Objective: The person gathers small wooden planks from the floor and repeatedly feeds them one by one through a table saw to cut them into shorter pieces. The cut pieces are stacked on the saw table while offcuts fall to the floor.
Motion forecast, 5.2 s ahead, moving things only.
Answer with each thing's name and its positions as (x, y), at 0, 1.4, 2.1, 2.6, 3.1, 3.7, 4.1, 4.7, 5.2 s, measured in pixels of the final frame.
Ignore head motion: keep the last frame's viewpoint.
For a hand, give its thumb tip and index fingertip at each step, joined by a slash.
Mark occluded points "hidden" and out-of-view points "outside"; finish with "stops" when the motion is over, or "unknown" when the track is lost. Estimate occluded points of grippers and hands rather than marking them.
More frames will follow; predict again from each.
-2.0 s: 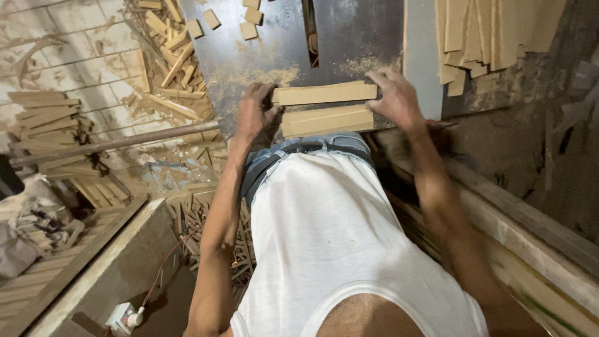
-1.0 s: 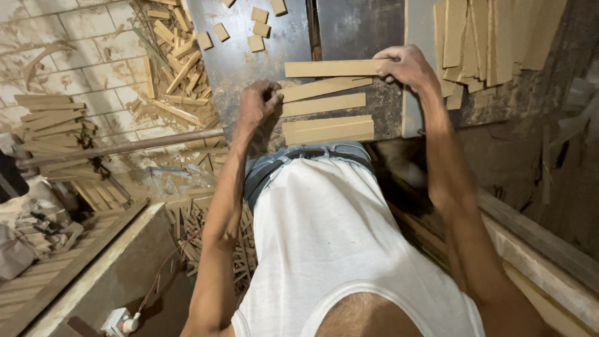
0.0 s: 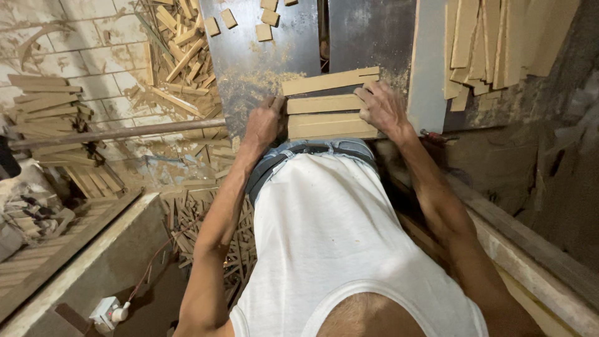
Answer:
thin stack of wooden planks: (330, 81) (365, 74) (363, 51) (364, 28) (361, 18) (372, 5) (397, 33) (572, 12) hidden
notched wooden plank: (326, 104) (336, 95) stops
left hand: (286, 113)/(284, 95) (323, 84)/(320, 61) (326, 58)/(317, 37) (332, 35)/(317, 9) (322, 25)/(317, 5) outside (282, 10)/outside outside (293, 114)/(285, 87)
right hand: (367, 105)/(358, 90) (361, 73)/(356, 57) (352, 52)/(347, 34) (353, 24)/(347, 7) (347, 16)/outside outside (383, 37)/(388, 18) (540, 27)/(573, 17) (432, 69)/(439, 52)

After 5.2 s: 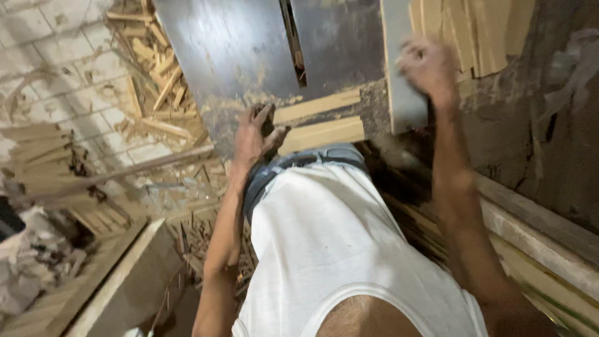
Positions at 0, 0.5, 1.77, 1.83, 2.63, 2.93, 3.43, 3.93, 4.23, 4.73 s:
thin stack of wooden planks: (320, 130) (320, 130) (320, 130) (320, 130) (316, 126) (313, 115) (308, 76) (332, 63) (333, 62) (333, 50)
left hand: (280, 127)/(268, 102) (263, 133)/(252, 113) (83, 60)/(93, 51) (98, 54)/(100, 47) (277, 140)/(276, 121) (274, 131)/(272, 114) (274, 89)/(271, 70) (290, 79)/(284, 55) (291, 78)/(288, 56) (291, 65)/(288, 44)
right hand: (406, 62)/(410, 44) (349, 95)/(345, 90) (151, 68)/(152, 61) (167, 62)/(167, 51) (349, 130)/(341, 109) (345, 111)/(340, 99) (336, 66)/(328, 57) (323, 65)/(314, 47) (319, 66)/(313, 49) (319, 53)/(313, 37)

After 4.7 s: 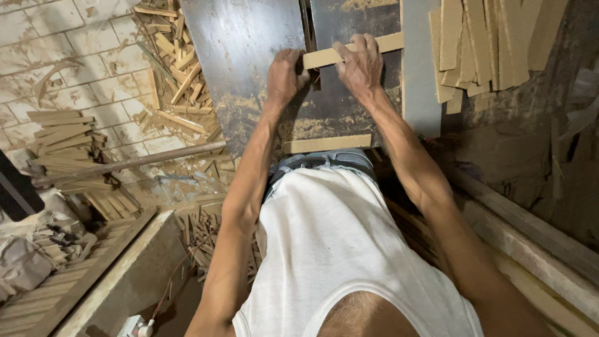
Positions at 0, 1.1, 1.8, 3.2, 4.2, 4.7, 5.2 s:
thin stack of wooden planks: (351, 51) (353, 13) (493, 25) hidden hidden hidden hidden
small wooden end pieces: hidden (305, 26) (190, 52) hidden hidden hidden hidden
left hand: (309, 64)/(308, 44) (307, 25)/(305, 7) (207, 38)/(171, 24) (312, 243)/(312, 242) (245, 200)/(244, 198) (247, 172)/(236, 180) (250, 168)/(235, 181)
right hand: (337, 54)/(332, 38) (336, 14)/outside (467, 29)/(490, 10) (332, 122)/(320, 111) (262, 184)/(253, 178) (244, 165)/(238, 152) (206, 131)/(203, 130)

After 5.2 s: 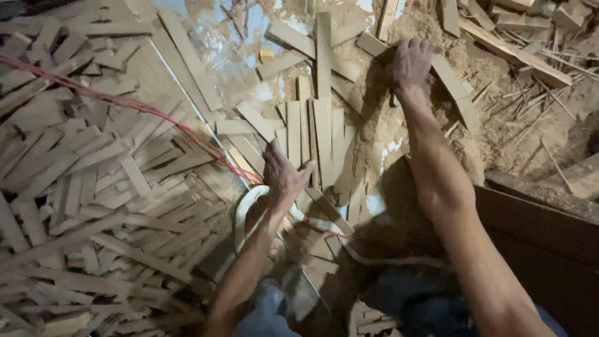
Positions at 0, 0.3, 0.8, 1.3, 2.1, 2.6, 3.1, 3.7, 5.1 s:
bundle of wooden planks: (309, 136) (307, 137) (310, 143) (314, 137) (288, 155) (290, 162) (288, 162) (301, 158) (317, 146)
left hand: (317, 157)/(271, 128) (302, 152)/(264, 131) (308, 157)/(274, 137) (317, 159)/(279, 137) (307, 157)/(292, 139) (307, 174)/(275, 157) (307, 171)/(282, 154) (312, 158)/(307, 147) (343, 156)/(336, 114)
right hand: (397, 36)/(399, 27) (319, 46)/(327, 6) (320, 89)/(330, 76) (324, 163)/(336, 145) (281, 181)/(295, 131) (358, 171)/(374, 168) (330, 183)/(359, 181) (308, 164)/(311, 155) (303, 146)/(312, 122)

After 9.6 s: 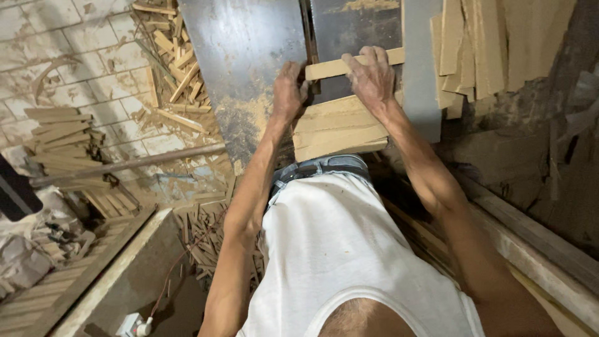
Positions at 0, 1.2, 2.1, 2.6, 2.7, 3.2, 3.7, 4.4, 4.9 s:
tan wooden plank: (354, 64) (350, 37) hidden hidden hidden hidden hidden hidden hidden
tan wooden plank: hidden hidden hidden (342, 114) (340, 115) (338, 67) (354, 57) (351, 57) (351, 41)
left hand: (307, 79)/(306, 57) (305, 52)/(304, 32) (249, 85)/(233, 62) (299, 129)/(298, 111) (299, 128)/(297, 111) (296, 72)/(291, 68) (315, 76)/(307, 49) (310, 71)/(306, 50) (310, 55)/(302, 34)
right hand: (348, 72)/(342, 52) (343, 45)/(339, 26) (495, 24)/(508, 23) (376, 115)/(382, 93) (374, 120)/(382, 99) (375, 60)/(375, 55) (358, 60)/(344, 44) (341, 67)/(340, 45) (341, 48)/(341, 27)

